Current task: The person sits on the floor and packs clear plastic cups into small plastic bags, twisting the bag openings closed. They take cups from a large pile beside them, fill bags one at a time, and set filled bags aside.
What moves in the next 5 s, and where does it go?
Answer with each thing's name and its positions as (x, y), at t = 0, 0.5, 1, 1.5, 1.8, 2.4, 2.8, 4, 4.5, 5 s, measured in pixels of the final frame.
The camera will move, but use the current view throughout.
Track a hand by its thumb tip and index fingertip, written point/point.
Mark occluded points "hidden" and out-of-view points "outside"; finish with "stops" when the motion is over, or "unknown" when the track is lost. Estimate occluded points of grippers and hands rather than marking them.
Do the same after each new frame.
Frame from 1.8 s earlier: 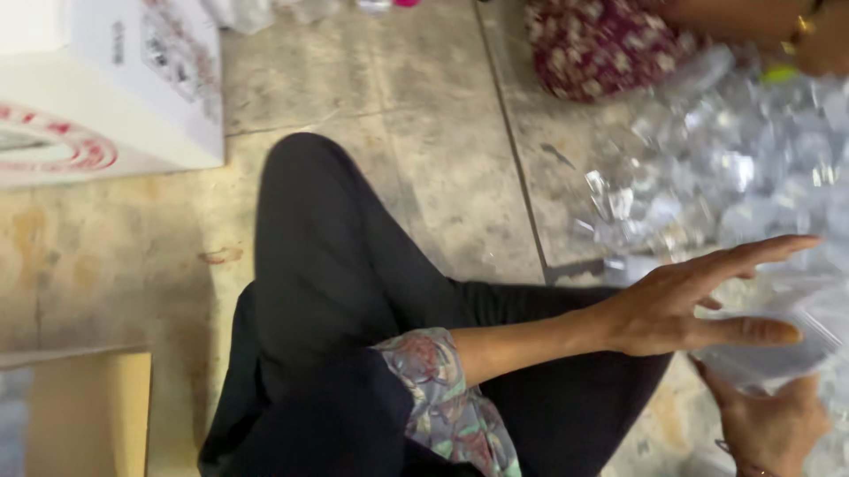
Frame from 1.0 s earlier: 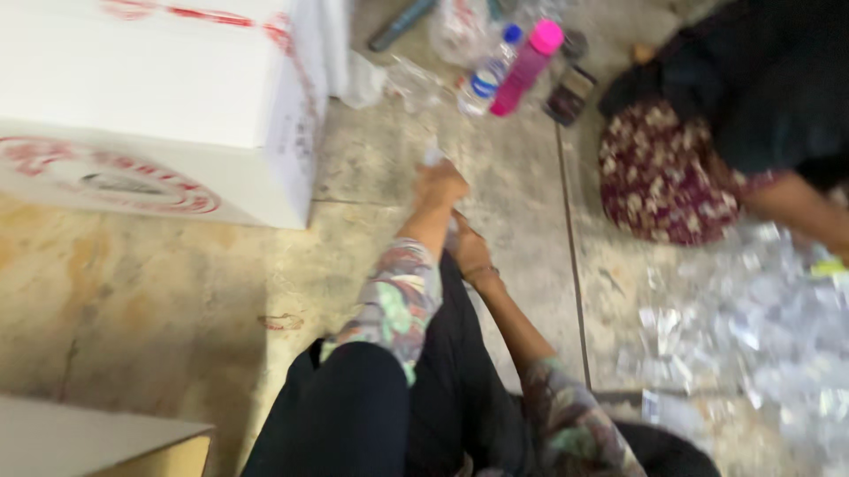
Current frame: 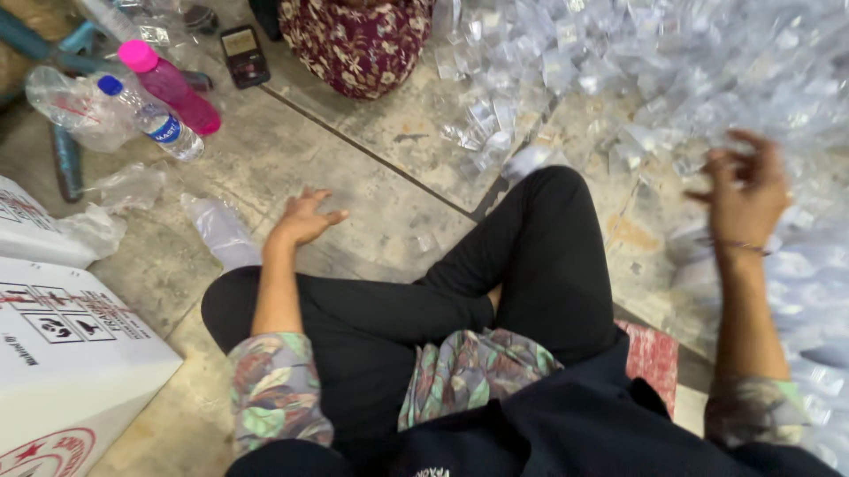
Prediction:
white printed packet of milk bags: hidden hidden hidden hidden hidden hidden hidden hidden (456, 292) (465, 276)
left hand: (348, 215)/(331, 190) (437, 278)/(426, 267) (421, 274)/(416, 255) (428, 278)/(421, 256) (430, 278)/(423, 255) (429, 281)/(423, 256) (427, 281)/(422, 257) (474, 251)/(470, 239) (432, 238)/(468, 217) (438, 251)/(463, 236)
right hand: (715, 156)/(731, 135) outside (829, 215)/(848, 205) (821, 193)/outside outside outside outside unknown

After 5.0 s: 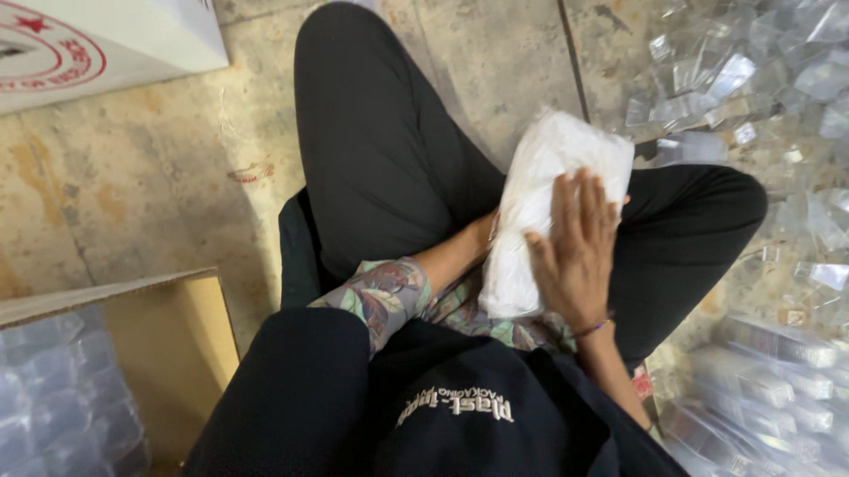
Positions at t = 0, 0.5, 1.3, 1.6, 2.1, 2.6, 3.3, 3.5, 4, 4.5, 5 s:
white printed packet of milk bags: (554, 212) (559, 215) (642, 251) (725, 289) (675, 293) (617, 312) (590, 298) (578, 289) (603, 307) (599, 303) (593, 287)
green utility knife: hidden hidden hidden hidden hidden hidden outside outside outside (703, 426) (729, 443)
left hand: (551, 168)/(574, 171) (571, 180)/(588, 182) (625, 237)/(635, 182) (640, 267)/(663, 246) (634, 292)/(658, 260) (642, 314)/(665, 279) (591, 261)/(591, 264) (587, 270)/(578, 270) (600, 231)/(605, 230) (612, 305)/(625, 292) (679, 331)/(710, 330)
right hand: (528, 231)/(563, 178) (587, 228)/(612, 197) (637, 254)/(635, 256) (666, 311)/(662, 307) (625, 314)/(621, 305) (597, 337)/(592, 324) (655, 448)/(666, 421) outside outside (703, 410)/(685, 400) (721, 426)/(741, 414)

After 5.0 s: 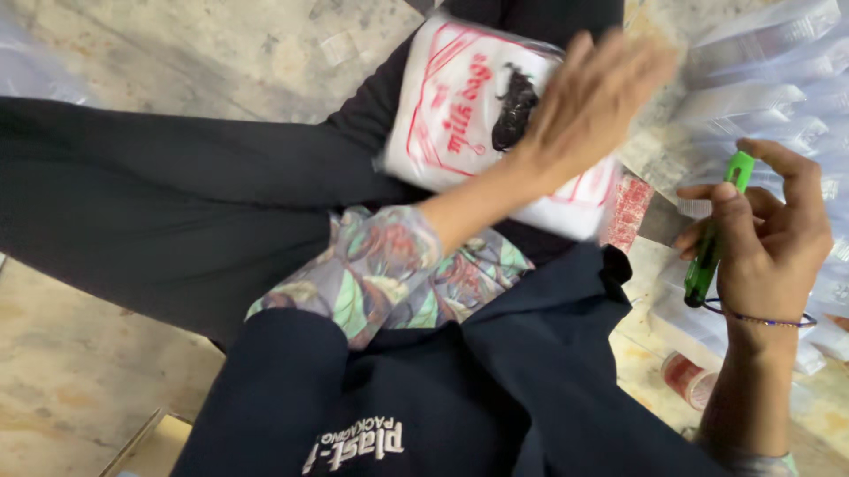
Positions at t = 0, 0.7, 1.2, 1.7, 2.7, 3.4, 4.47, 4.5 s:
white printed packet of milk bags: (504, 126) (498, 164) (504, 158) (503, 156) (492, 157) (488, 154) stops
green utility knife: (718, 228) (719, 200) (659, 151) (639, 137) (626, 360) stops
left hand: (630, 100)/(662, 70) (612, 129)/(628, 122) (621, 101)/(623, 88) (630, 98)/(632, 81) (598, 171)/(613, 170) (573, 178)/(573, 175) (565, 218)/(537, 210) (568, 216)/(536, 208)
right hand: (724, 188)/(744, 154) (681, 188)/(701, 151) (639, 168)/(647, 147) (637, 160)/(642, 144) (611, 357)/(603, 357) (590, 193)/(586, 179) (565, 201)/(588, 200) (560, 199)/(583, 199)

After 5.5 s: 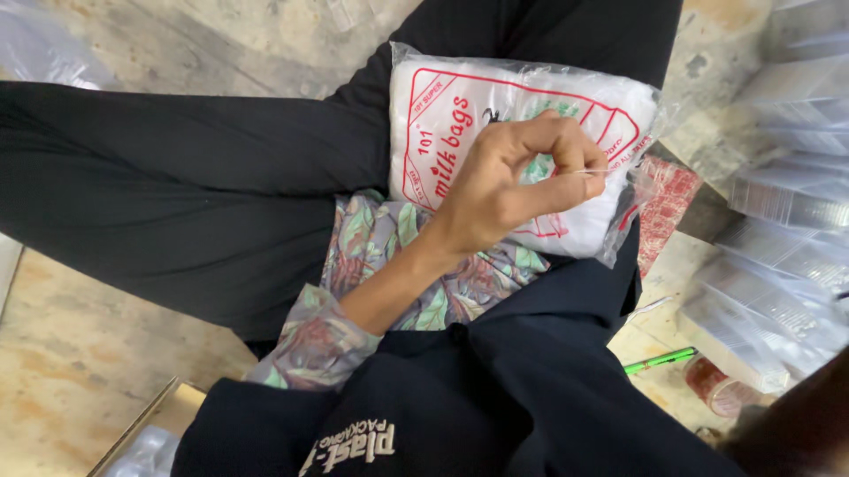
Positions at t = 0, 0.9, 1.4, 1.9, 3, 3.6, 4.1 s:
white printed packet of milk bags: (520, 152) (518, 159) (521, 164) (518, 162) (526, 152) (509, 162) (457, 129)
bunch of clear plastic bags: hidden hidden (629, 207) (662, 201) (516, 59) (653, 220) (542, 94)
left hand: (587, 190)/(554, 199) (543, 166)/(529, 88) (598, 223)/(631, 178) (582, 219)/(640, 145) (516, 103)/(538, 115) (597, 207)/(642, 174) (541, 108)/(561, 97)

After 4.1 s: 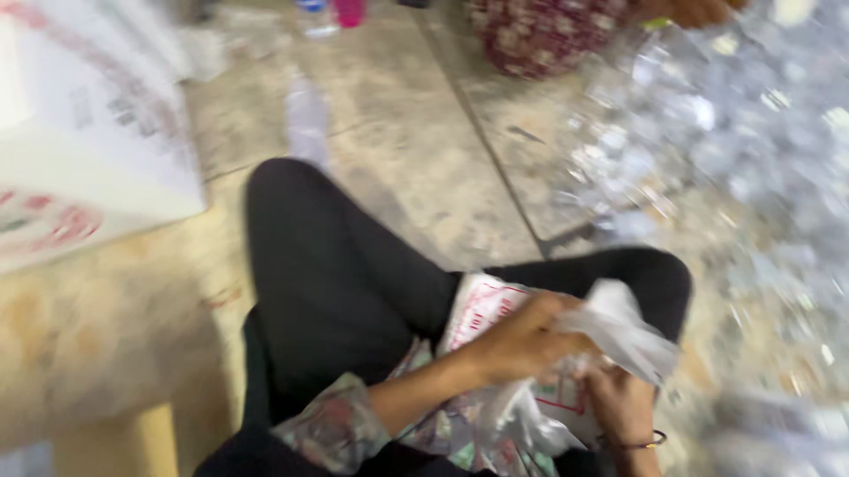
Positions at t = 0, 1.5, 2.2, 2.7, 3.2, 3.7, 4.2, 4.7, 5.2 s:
white printed packet of milk bags: (517, 342) (419, 100) stops
bunch of clear plastic bags: (597, 347) (487, 307) (493, 325) (509, 355) (540, 374) (560, 372) (589, 400) (567, 385) (572, 389)
left hand: (596, 353)/(606, 356) (473, 285)/(497, 298) (493, 279)/(495, 266) (530, 302)/(542, 283) (570, 320)/(566, 322) (609, 320)/(621, 318) (669, 356)/(662, 361) (621, 368)/(623, 363) (613, 351)/(614, 347)
right hand: (584, 354)/(592, 342) (515, 261)/(506, 246) (527, 297)/(528, 294) (567, 297)/(566, 294) (619, 322)/(625, 322) (645, 334)/(646, 335) (694, 366)/(676, 355) (660, 349)/(650, 352) (650, 356)/(648, 357)

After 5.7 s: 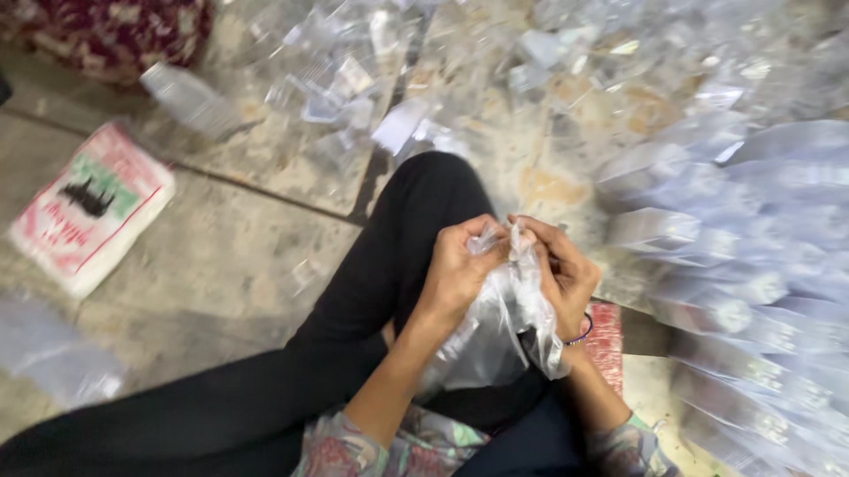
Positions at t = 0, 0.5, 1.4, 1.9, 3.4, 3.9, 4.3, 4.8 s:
bunch of clear plastic bags: (484, 325) (505, 358) (502, 342) (504, 291) (504, 293) (526, 289) (517, 308) (484, 322)
single clear plastic bag: hidden (609, 286) (623, 314) (579, 259) (518, 181) (505, 164) stops
stack of clear plastic cups: (655, 232) (647, 233) (571, 217) (571, 217) (519, 174) (502, 157) stops
stack of clear plastic cups: (642, 172) (642, 172) (642, 172) (642, 172) (642, 172) (629, 182) (551, 236) (551, 236)
left hand: (517, 244)/(513, 241) (556, 270)/(548, 277) (581, 262)/(573, 265) (536, 198)/(533, 195) (520, 199)/(507, 190) (526, 198)/(533, 184) (542, 228)/(539, 196) (505, 246)/(494, 227)
right hand: (529, 245)/(521, 229) (652, 249)/(657, 235) (625, 253)/(604, 264) (603, 206)/(620, 193) (506, 208)/(524, 175) (620, 184)/(647, 153) (566, 249)/(567, 231) (592, 227)/(613, 223)

